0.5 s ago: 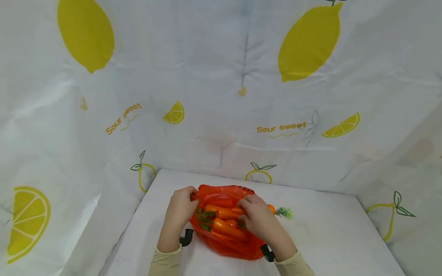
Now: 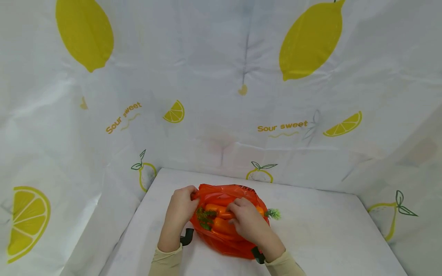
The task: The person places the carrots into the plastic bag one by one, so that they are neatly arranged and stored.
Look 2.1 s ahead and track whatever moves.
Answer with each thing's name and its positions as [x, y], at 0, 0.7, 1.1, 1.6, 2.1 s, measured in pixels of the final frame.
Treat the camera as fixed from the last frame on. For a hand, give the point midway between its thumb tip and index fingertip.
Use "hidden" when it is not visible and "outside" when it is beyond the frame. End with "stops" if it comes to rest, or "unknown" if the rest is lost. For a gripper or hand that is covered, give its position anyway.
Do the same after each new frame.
orange carrot with green leaves: [249, 212] [240, 219] stops
right hand: [233, 219] [225, 225] stops

